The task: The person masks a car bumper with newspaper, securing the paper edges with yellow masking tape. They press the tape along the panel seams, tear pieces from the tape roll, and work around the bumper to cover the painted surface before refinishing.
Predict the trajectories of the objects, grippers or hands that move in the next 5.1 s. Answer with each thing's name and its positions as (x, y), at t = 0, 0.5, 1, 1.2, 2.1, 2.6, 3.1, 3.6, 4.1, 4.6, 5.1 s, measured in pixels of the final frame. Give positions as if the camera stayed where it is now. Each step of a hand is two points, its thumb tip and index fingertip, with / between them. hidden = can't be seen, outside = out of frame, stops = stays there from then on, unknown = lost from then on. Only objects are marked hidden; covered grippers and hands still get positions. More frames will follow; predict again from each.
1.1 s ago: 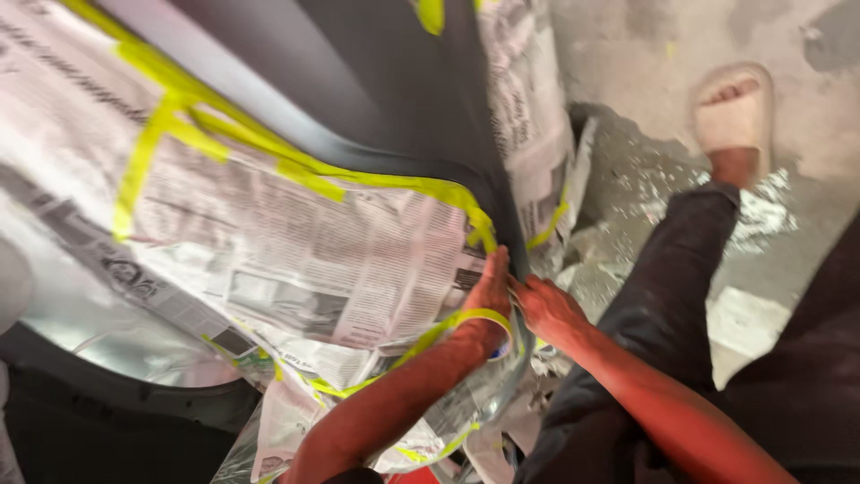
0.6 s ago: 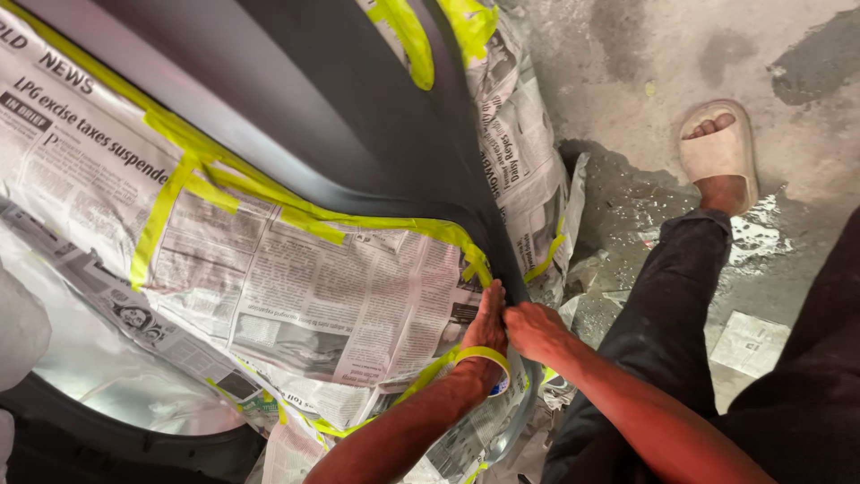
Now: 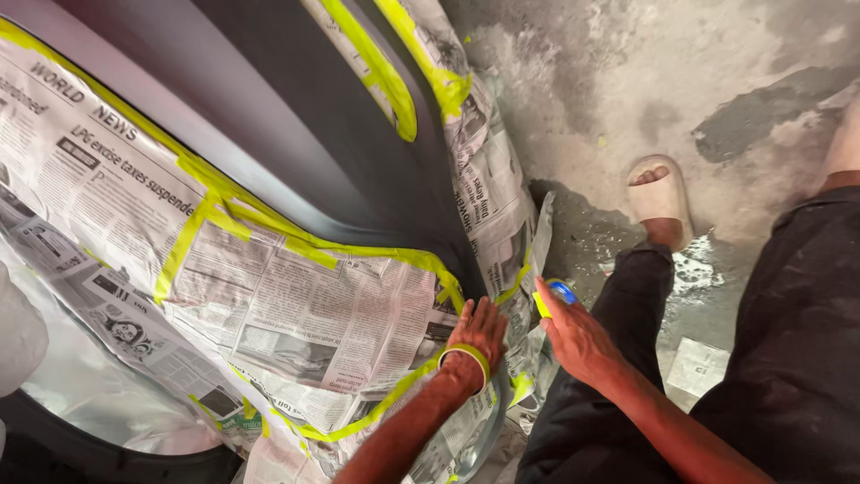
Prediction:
yellow masking tape roll with blue core: (554, 297) (585, 252) (483, 130) (411, 110) (415, 97) hidden hidden hidden hidden hidden hidden
left hand: (501, 341)/(501, 311) (553, 270)/(549, 242) (450, 144)/(448, 136) (393, 89)/(391, 94) outside unknown
right hand: (538, 320)/(537, 273) (577, 303)/(577, 229) (482, 189)/(477, 114) (414, 148)/(416, 68) (417, 108)/(407, 76) (419, 133)/(411, 108) (415, 151)/(400, 128) (415, 155)/(412, 136) (434, 180)/(420, 159) (428, 188)/(423, 184) (429, 182)/(426, 182)

